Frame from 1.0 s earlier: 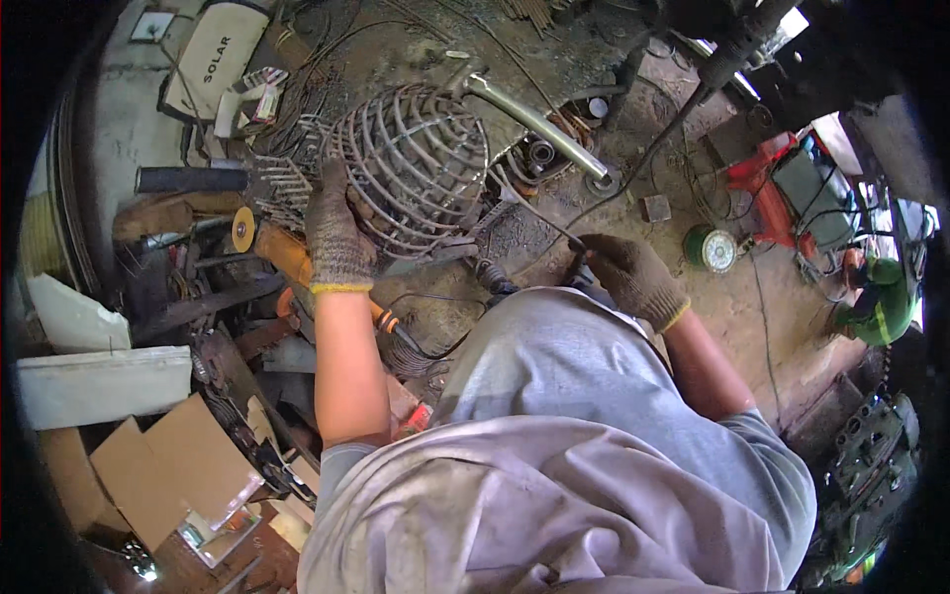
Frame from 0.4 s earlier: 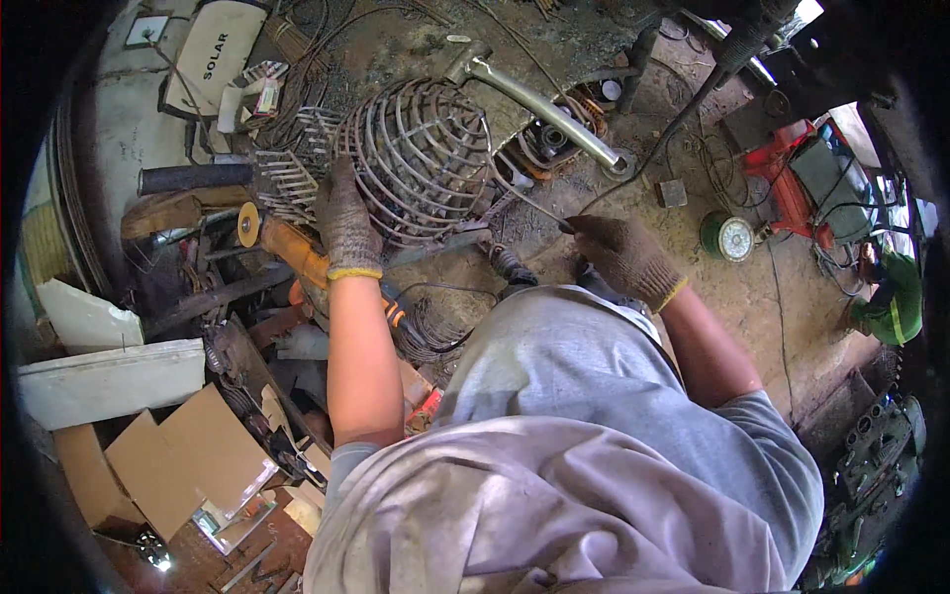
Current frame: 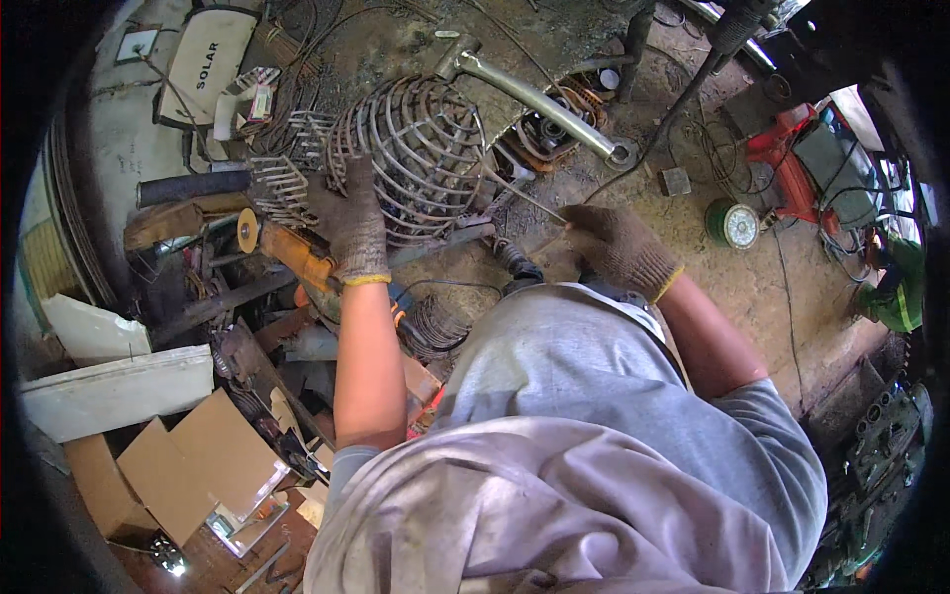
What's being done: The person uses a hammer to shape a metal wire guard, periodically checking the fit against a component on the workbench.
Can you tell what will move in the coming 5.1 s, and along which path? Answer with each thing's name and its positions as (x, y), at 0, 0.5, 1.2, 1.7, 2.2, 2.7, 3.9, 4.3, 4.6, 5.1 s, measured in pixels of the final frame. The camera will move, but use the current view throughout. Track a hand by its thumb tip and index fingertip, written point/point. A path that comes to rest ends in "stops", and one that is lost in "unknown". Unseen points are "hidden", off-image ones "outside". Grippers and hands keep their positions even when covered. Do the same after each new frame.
domed metal wire guard: (408, 157) (409, 158) (409, 156) (408, 156) (408, 158) (411, 156) (394, 172) (381, 165) (375, 174) (372, 168)
steel hammer with shiny handle: (522, 92) (522, 92) (522, 92) (522, 92) (522, 92) (522, 92) (522, 92) (490, 83) (482, 91) (534, 179)
thin curved metal rod: (525, 198) (532, 183) (531, 168) (532, 160) (527, 166) (514, 173) (498, 53) stops
left hand: (354, 159)/(323, 172) (362, 157)/(314, 173) (362, 159)/(317, 171) (364, 158)/(317, 171) (369, 160)/(324, 169) (367, 161)/(321, 170) (314, 196)/(329, 179) (287, 204)/(318, 167) stops
right hand: (572, 240)/(564, 217) (591, 224)/(579, 208) (585, 192)/(579, 184) (588, 180)/(586, 174) (582, 201)/(573, 191) (565, 229)/(559, 219) (555, 90)/(558, 56) (544, 114)/(556, 93) (537, 122)/(549, 99) (540, 213)/(555, 161)

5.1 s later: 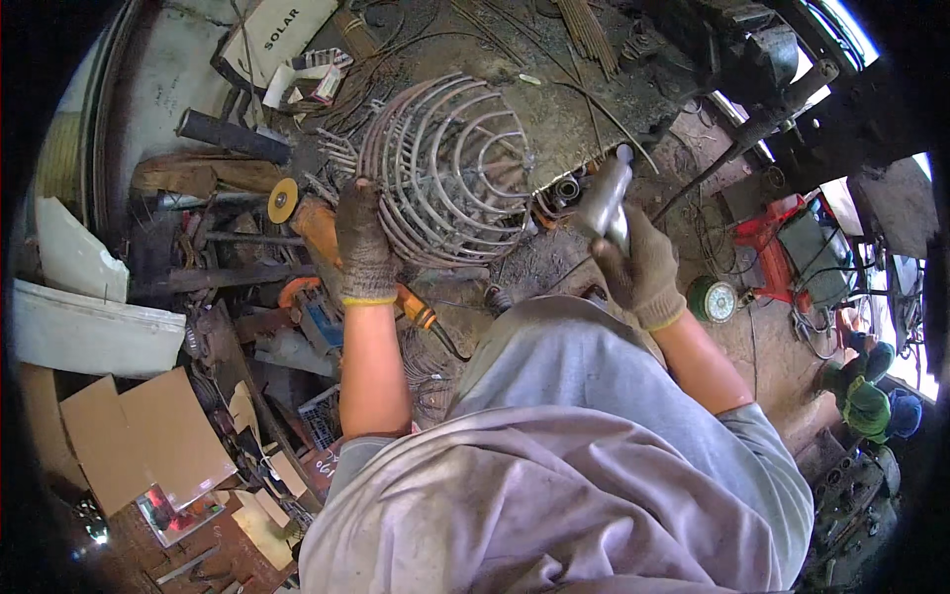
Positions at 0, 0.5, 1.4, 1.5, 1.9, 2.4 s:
domed metal wire guard: (445, 172) (479, 165) (485, 153) stops
steel hammer with shiny handle: (610, 211) (582, 238) (553, 223) (550, 216) (543, 215) (549, 201)
left hand: (357, 178)/(379, 167) (426, 122)/(413, 123) (462, 109)/(413, 96) stops
right hand: (598, 242)/(612, 205) (574, 272)/(581, 234) (546, 257)/(554, 226) (544, 251)/(551, 220) (540, 249)/(549, 218) (547, 233)/(555, 221)

